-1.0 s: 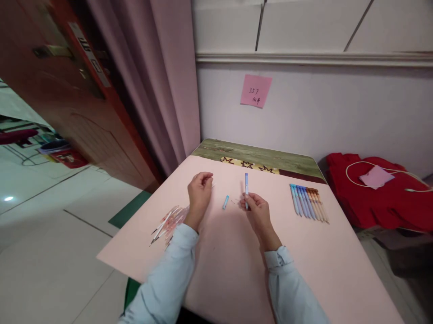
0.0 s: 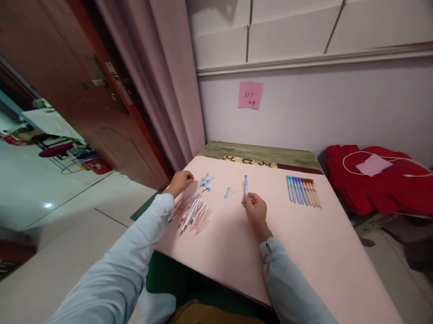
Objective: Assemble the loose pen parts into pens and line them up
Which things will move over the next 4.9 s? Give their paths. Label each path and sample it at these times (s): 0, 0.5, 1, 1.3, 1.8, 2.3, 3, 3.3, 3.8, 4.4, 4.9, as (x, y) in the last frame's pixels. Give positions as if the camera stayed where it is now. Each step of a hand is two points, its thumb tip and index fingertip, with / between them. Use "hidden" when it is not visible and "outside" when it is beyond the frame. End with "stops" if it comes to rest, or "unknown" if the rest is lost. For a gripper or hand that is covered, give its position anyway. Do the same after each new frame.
periwinkle blue pen: (246, 191) (244, 191) (251, 194) (248, 201) (246, 200) (246, 201) (243, 205) (244, 206) (243, 205) stops
small periwinkle end cap: hidden hidden (233, 179) (232, 187) stops
left hand: (192, 181)/(194, 180) (203, 185)/(205, 185) (234, 181)/(233, 179) (233, 188)/(232, 187) (232, 187)/(231, 187) (233, 188)/(232, 188) (232, 188)/(230, 189) (233, 189)/(230, 190) (231, 189)/(230, 190) (232, 189)/(230, 189) (229, 186)/(230, 188)
right hand: (245, 195)/(245, 196) (242, 195)/(242, 197) (253, 199)/(251, 199) (254, 211)/(252, 207) (252, 209)/(250, 207) (251, 209)/(249, 208) (247, 212)/(245, 209) (247, 212)/(244, 210) (246, 212)/(245, 208) (247, 211)/(249, 207) (247, 210)/(248, 211)

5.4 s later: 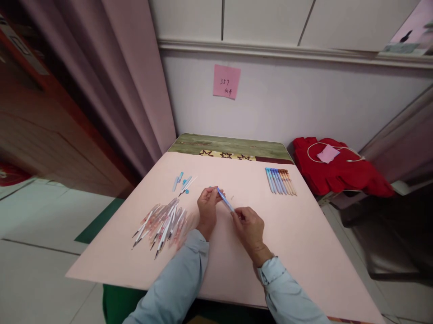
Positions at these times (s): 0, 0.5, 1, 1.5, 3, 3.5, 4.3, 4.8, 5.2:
periwinkle blue pen: (229, 204) (227, 206) (230, 201) (264, 174) (266, 180) stops
small periwinkle end cap: (218, 190) (217, 190) (221, 186) (263, 164) (263, 168) stops
white pen refill: (186, 186) (186, 186) (186, 186) (186, 186) (186, 186) (186, 186) (186, 186) (192, 190) (197, 185)
left hand: (217, 189)/(217, 190) (216, 190)/(216, 190) (215, 188)/(214, 189) (234, 199)/(233, 203) (241, 211)/(243, 213) (249, 226)/(244, 229) (167, 193)/(167, 195) (179, 196)/(180, 197) (190, 199)/(191, 200)
right hand: (235, 212)/(236, 215) (234, 213)/(235, 215) (237, 210)/(237, 211) (268, 182)/(268, 183) (263, 196)/(262, 199) (261, 200)/(261, 201) (261, 199)/(262, 199) (263, 198)/(264, 200) (231, 205)/(228, 196)

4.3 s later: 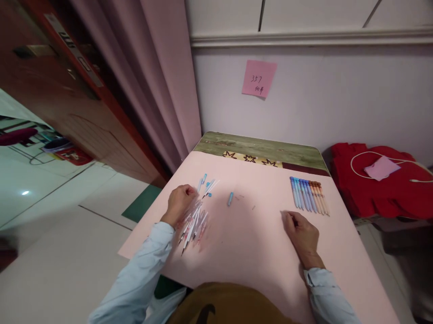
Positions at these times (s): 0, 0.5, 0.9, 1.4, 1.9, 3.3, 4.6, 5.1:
pale blue lower pen barrel: hidden hidden hidden hidden hidden (244, 218) (263, 193) (262, 192)
white pen refill: (208, 189) (215, 193) (221, 193) stops
small metal spring: (254, 208) (254, 208) (254, 208) (254, 208) (266, 209) hidden hidden hidden
left hand: (194, 194)/(193, 195) (204, 197)/(204, 197) (214, 204)/(214, 205) (212, 184)/(211, 184) (223, 179)/(222, 179) (239, 207)/(239, 210) (242, 226)/(241, 224) (221, 202)/(221, 204)
right hand: (287, 214)/(287, 213) (289, 213)/(289, 213) (254, 218)/(251, 208) (259, 222)/(256, 216) (263, 218)/(261, 213) (249, 227)/(251, 222) (269, 200)/(269, 201) (251, 204)/(249, 206)

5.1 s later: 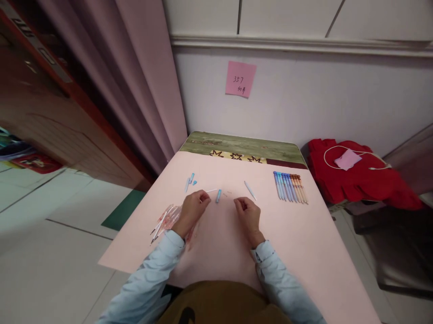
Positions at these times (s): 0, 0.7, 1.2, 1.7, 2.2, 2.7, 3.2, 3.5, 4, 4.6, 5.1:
sky blue upper pen barrel: (219, 196) (220, 195) (227, 223) (219, 220) (215, 219) (219, 214) (221, 206) stops
left hand: (208, 200)/(209, 202) (219, 200)/(218, 202) (233, 227)/(233, 227) (222, 222)/(225, 222) (219, 220)/(221, 222) (222, 214)/(224, 215) (224, 207)/(225, 206) (223, 207)/(225, 206) stops
right hand: (237, 200)/(236, 203) (242, 201)/(240, 201) (252, 194)/(251, 196) (237, 199)/(237, 201) (235, 201)/(235, 201) (238, 199)/(239, 198) (237, 206)/(239, 201) (229, 210)/(230, 208) (228, 212)/(229, 208) (222, 209)/(223, 205) (225, 212)/(225, 208)

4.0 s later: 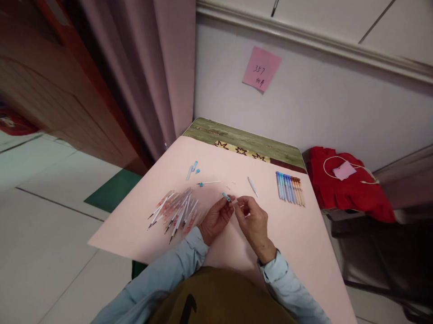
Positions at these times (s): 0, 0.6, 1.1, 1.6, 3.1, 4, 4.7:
right hand: (237, 205)/(238, 202) (231, 202)/(232, 198) (233, 204)/(232, 201) (243, 197)/(243, 194) (247, 199)/(246, 201) (236, 205)/(232, 203) (236, 205)/(232, 200)

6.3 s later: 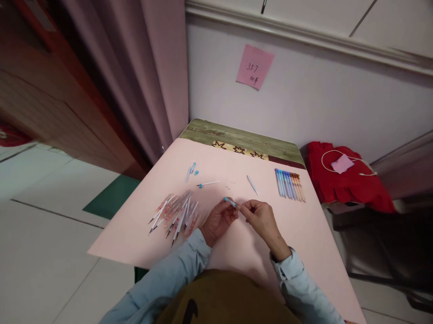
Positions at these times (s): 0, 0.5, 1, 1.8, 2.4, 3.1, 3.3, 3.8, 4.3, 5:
pale blue lower pen barrel: (252, 184) (252, 184) (252, 184) (253, 191) (256, 201) (247, 210) (245, 211) (240, 207) (238, 207) (239, 211)
right hand: (237, 205)/(242, 214) (233, 202)/(240, 210) (253, 194)/(255, 195) (252, 190)/(254, 196) (251, 201)/(251, 201) (242, 209)/(241, 208) (241, 210)/(239, 207) (242, 207)/(237, 212) (242, 210)/(240, 219) (243, 210)/(237, 221)

